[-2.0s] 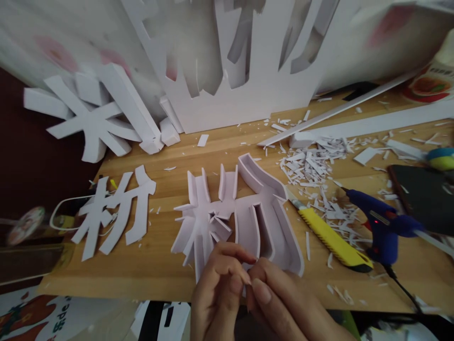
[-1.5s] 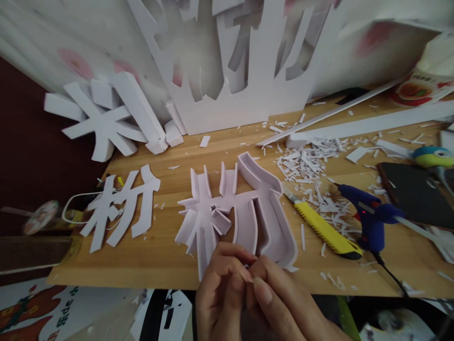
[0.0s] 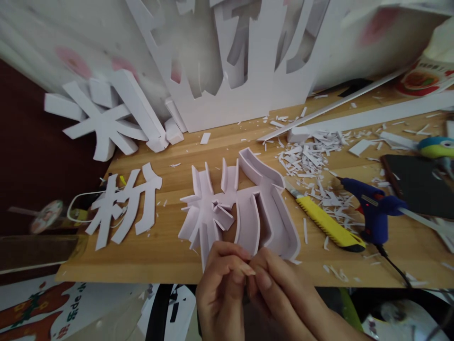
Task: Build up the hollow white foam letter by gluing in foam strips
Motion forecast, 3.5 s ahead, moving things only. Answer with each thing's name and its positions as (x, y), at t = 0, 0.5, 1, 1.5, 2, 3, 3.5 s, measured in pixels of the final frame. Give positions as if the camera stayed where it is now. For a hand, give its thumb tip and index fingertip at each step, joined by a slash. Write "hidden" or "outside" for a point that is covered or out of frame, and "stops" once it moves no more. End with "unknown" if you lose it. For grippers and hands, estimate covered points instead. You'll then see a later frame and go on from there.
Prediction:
left hand: (240, 263)/(249, 276) (251, 283)/(261, 279) (253, 305)/(259, 256) (240, 285)/(263, 252) (224, 293)/(252, 247) (212, 333)/(248, 264) (220, 330)/(249, 276)
right hand: (253, 276)/(241, 293) (262, 261)/(260, 271) (297, 221)/(295, 240) (268, 243)/(260, 249) (273, 239)/(263, 240) (293, 240)/(288, 249) (276, 260)/(259, 262)

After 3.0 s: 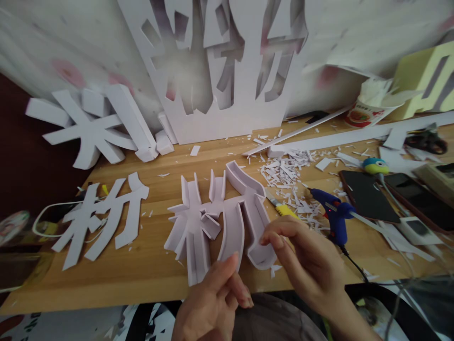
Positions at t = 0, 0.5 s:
left hand: (198, 324)/(231, 260) (205, 323)/(232, 271)
right hand: (269, 238)/(265, 246) (254, 254)/(241, 258)

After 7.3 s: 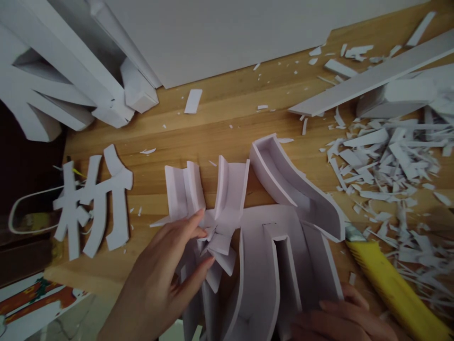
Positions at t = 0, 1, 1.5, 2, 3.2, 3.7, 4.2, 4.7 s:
left hand: (205, 254)/(204, 212) (206, 248)/(204, 236) (144, 247)/(146, 252) unknown

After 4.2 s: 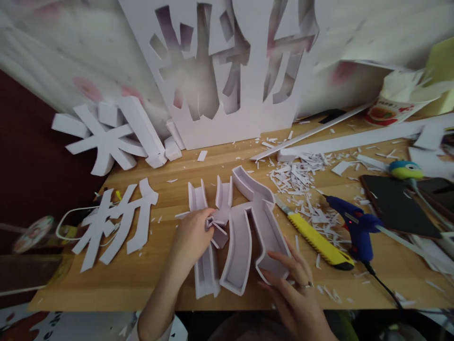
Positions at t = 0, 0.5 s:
left hand: (208, 226)/(218, 213) (207, 226)/(217, 231)

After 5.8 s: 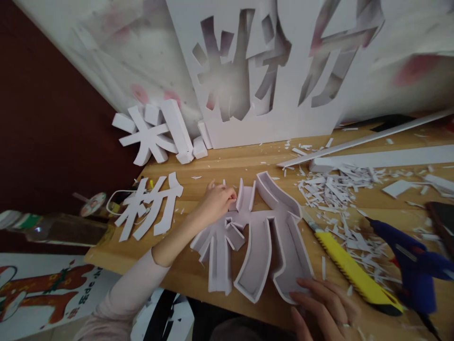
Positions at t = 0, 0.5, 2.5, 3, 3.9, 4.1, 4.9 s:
left hand: (237, 202)/(234, 201) (238, 204)/(234, 202) (232, 206)/(231, 204) (229, 203)/(231, 209) (231, 203)/(229, 209) (231, 205)/(232, 210) (229, 202)/(232, 207)
right hand: (300, 305)/(292, 298) (295, 296)/(289, 296) unknown

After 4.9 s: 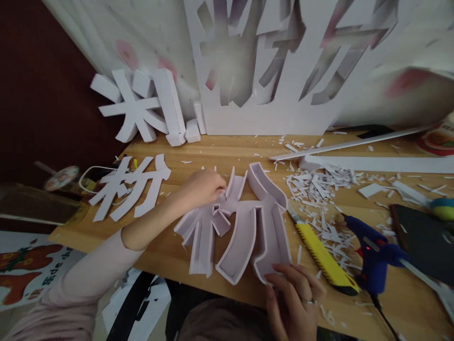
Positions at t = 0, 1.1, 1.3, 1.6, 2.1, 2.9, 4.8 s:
small folded white foam strip: (222, 196) (220, 200) (221, 199) (222, 199) (221, 199) (219, 194) (213, 173)
left hand: (220, 189)/(222, 194) (222, 193)/(221, 199) (222, 191)/(220, 198) (215, 192)/(218, 201) (219, 190)/(219, 200) (219, 190)/(220, 199) (212, 172)/(215, 176)

